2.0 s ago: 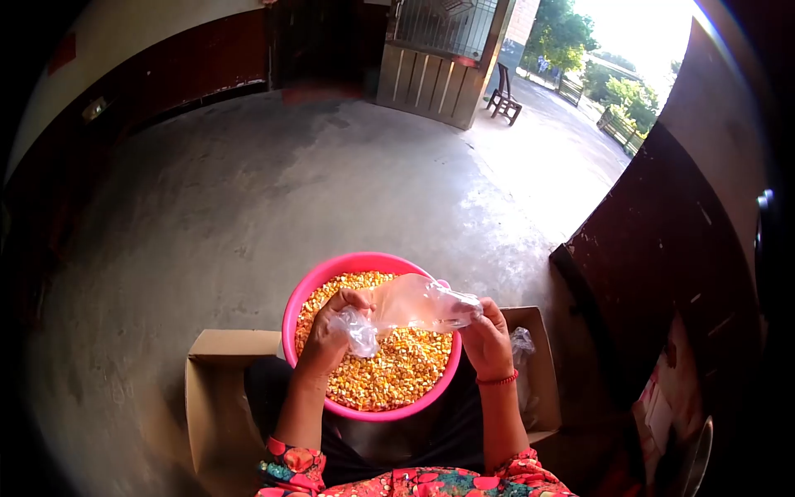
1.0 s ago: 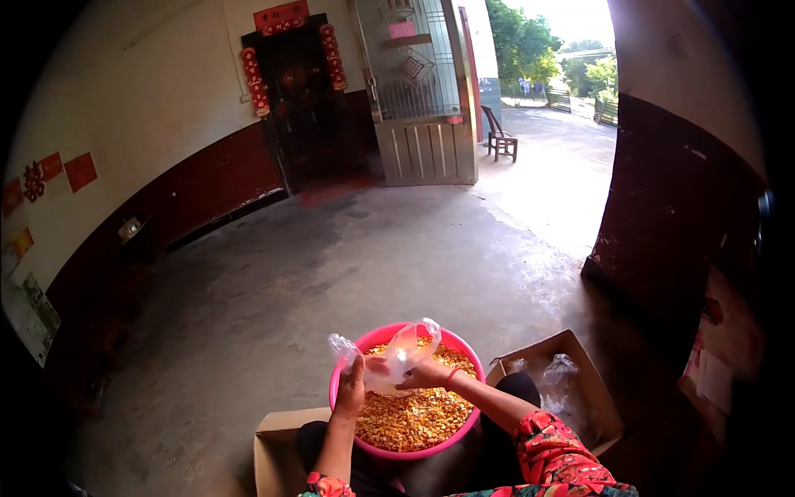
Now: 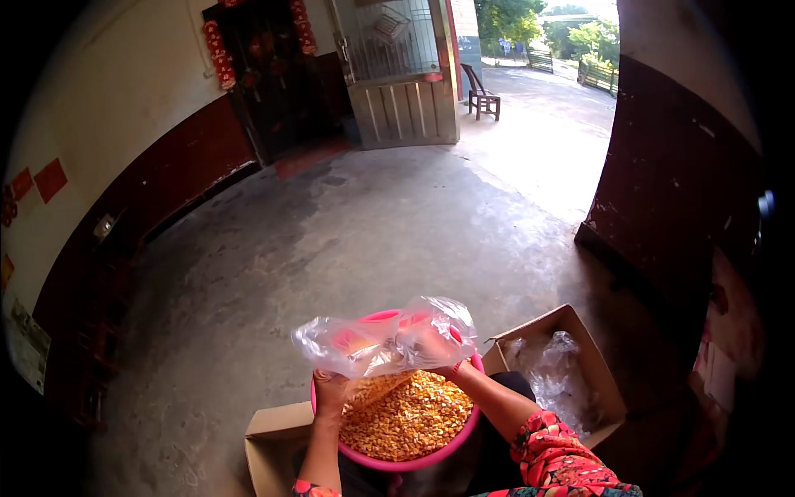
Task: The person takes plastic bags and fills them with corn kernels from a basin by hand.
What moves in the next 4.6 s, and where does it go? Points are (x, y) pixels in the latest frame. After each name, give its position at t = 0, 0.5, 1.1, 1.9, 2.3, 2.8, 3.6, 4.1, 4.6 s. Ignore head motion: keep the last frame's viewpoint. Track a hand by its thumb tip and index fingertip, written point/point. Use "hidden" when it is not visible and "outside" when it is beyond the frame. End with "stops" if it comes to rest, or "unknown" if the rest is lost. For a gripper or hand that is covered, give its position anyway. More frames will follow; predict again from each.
clear plastic bag: (383, 355) (401, 367) (384, 401) (336, 383) (336, 381) (339, 378) (332, 382) (340, 366) (346, 368)
left hand: (353, 361)/(349, 355) (388, 375)/(377, 348) (397, 396)/(385, 363) (362, 371)/(371, 363) (354, 362)/(367, 364) (349, 362)/(358, 368) (342, 365)/(358, 371) (348, 353)/(360, 360) (356, 361)/(367, 366)
right hand: (392, 350)/(389, 348) (379, 391)/(367, 368) (392, 407)/(380, 396) (394, 391)/(379, 359) (395, 371)/(390, 357) (406, 356)/(402, 356) (405, 370)/(401, 367) (405, 362)/(402, 358) (463, 329)/(460, 324)

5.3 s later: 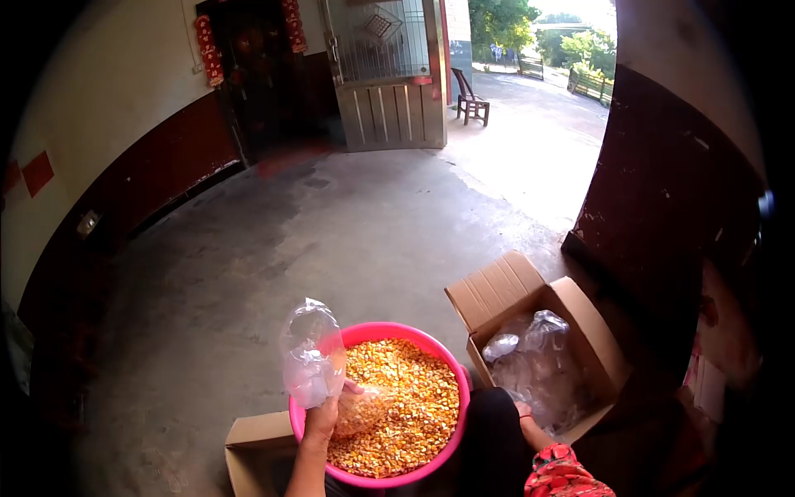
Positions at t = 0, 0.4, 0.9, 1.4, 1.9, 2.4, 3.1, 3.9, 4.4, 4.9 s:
clear plastic bag: (328, 379) (335, 379) (330, 382) (331, 381) (328, 383) (323, 389) (381, 374) (361, 421) (359, 394) (355, 393)
open cardboard box of plastic bags: (544, 358) (534, 365) (542, 377) (533, 387) (533, 387) (533, 387) (533, 387) (533, 387) (543, 376) (556, 333)
left hand: (338, 375)/(348, 374) (342, 379)/(352, 381) (344, 381)/(349, 380) (343, 380)/(347, 375) (340, 390)/(345, 380) (335, 392)/(339, 379) (384, 419)/(378, 390) (370, 427)/(365, 410) (364, 405)/(360, 392) (360, 405)/(356, 396)
right hand: (505, 405)/(509, 407) (517, 433)/(525, 424) (534, 433)/(538, 433) (462, 345)/(460, 341) (352, 408)/(340, 371) (356, 386)/(346, 382) (360, 399)/(351, 380) (358, 434)/(343, 406) (511, 426)/(517, 408) (538, 395)/(544, 390)

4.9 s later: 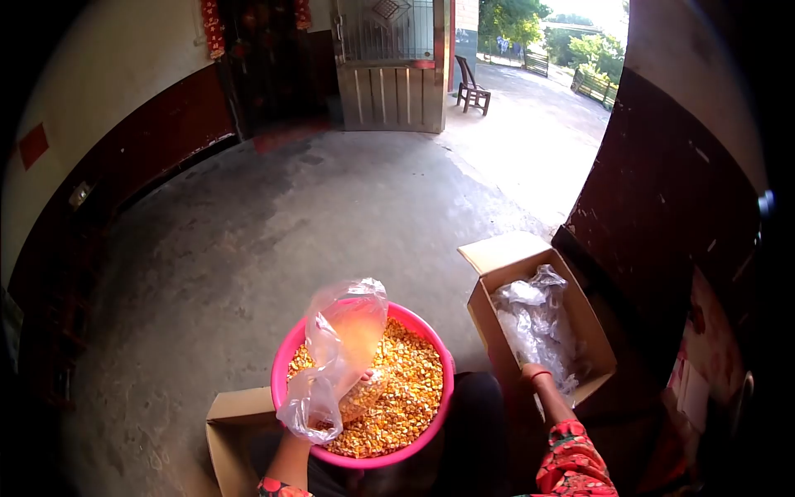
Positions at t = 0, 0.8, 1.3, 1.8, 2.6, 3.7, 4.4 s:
clear plastic bag: (339, 368) (335, 368) (337, 368) (331, 370) (338, 382) (312, 336) (365, 356)
open cardboard box of plastic bags: (542, 323) (533, 334) (521, 360) (507, 355) stops
left hand: (343, 380)/(340, 370) (330, 388)/(329, 381) (332, 371)/(333, 368) (326, 377)/(329, 376) (325, 371)/(329, 374) (322, 337)/(331, 343) (362, 372)/(367, 358)
right hand: (521, 383)/(527, 380) (535, 396)/(540, 389) (523, 417)/(526, 415) (382, 352)/(380, 348) (350, 354)/(339, 361) (349, 351)/(336, 341) (384, 334)/(368, 323)

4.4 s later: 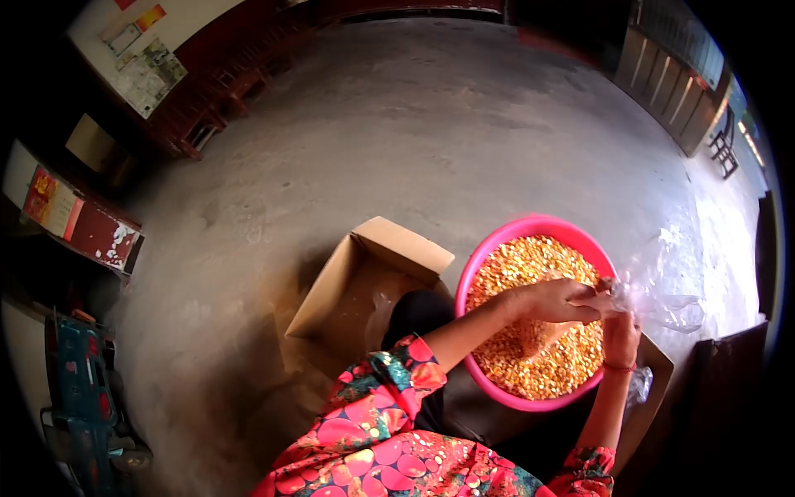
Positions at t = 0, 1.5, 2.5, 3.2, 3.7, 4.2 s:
clear plastic bag: (596, 304) (619, 282) (447, 195) (336, 263) (381, 280) (388, 281)
left hand: (595, 319)/(596, 308) (598, 326)/(603, 298) (449, 163)/(456, 195) (337, 255)/(342, 258) (377, 270)/(377, 275) (388, 290)/(386, 278)
right hand: (622, 301)/(617, 279) (581, 307)/(584, 296) (628, 291)/(623, 288) (618, 290)/(613, 287) stops

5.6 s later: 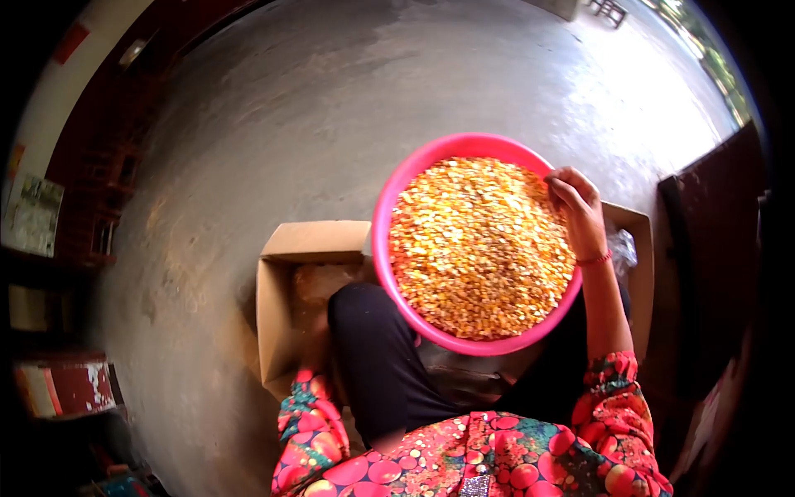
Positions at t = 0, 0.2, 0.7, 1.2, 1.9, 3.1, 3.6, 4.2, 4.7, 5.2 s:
clear plastic bag: hidden hidden (627, 305) (587, 316) (619, 341) (498, 150) (535, 178) (558, 196) (511, 193) (525, 202)
left hand: (357, 316)/(357, 303) (332, 258)/(332, 251) (473, 228)/(477, 218) (462, 236)/(465, 229) (466, 238)/(469, 230) (431, 165)/(435, 145) (493, 187)/(492, 161) (538, 217)/(506, 128) (434, 164)/(437, 153) (441, 167)/(446, 149)
right hand: (554, 181)/(547, 181) (572, 179)/(565, 179) (644, 228)/(638, 224) (582, 334)/(580, 330) (650, 331)/(646, 334) (529, 186)/(515, 179) (528, 226)/(537, 148) (546, 185)/(536, 160) (562, 186)/(556, 158) (563, 200)/(554, 171)

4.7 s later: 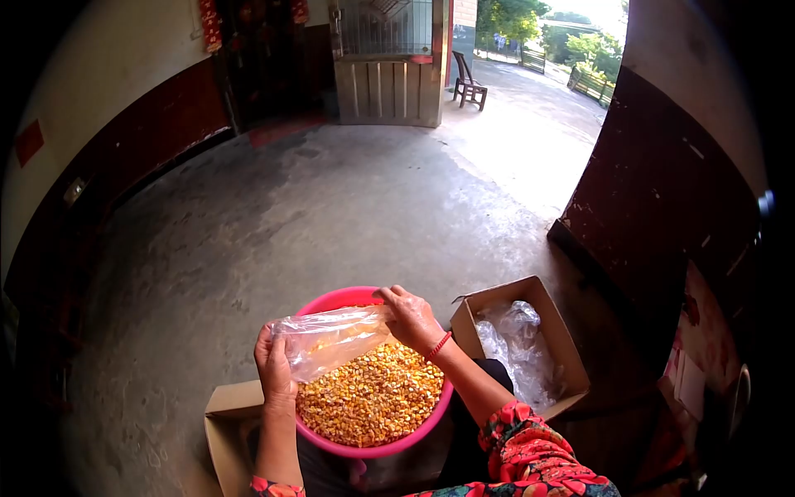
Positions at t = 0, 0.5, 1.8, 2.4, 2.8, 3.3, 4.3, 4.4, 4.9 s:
clear plastic bag: (329, 339) (334, 344) (315, 350) (323, 342) (324, 342) (321, 335) (339, 350) stops
left hand: (283, 333)/(283, 326) (288, 334)/(290, 320) (297, 356)/(303, 325) (288, 351)/(295, 316) (292, 345)/(289, 317) (289, 346)/(278, 310) (313, 361)/(316, 324) (308, 358)/(314, 324) (311, 356)/(324, 341)
right hand: (392, 313)/(378, 295) (381, 327)/(371, 308) (343, 350)/(335, 328) (385, 325)/(380, 307) (352, 365)/(345, 354) (345, 370)/(338, 363) (350, 353)/(343, 344) (360, 350)/(343, 328) (355, 334)/(351, 321)

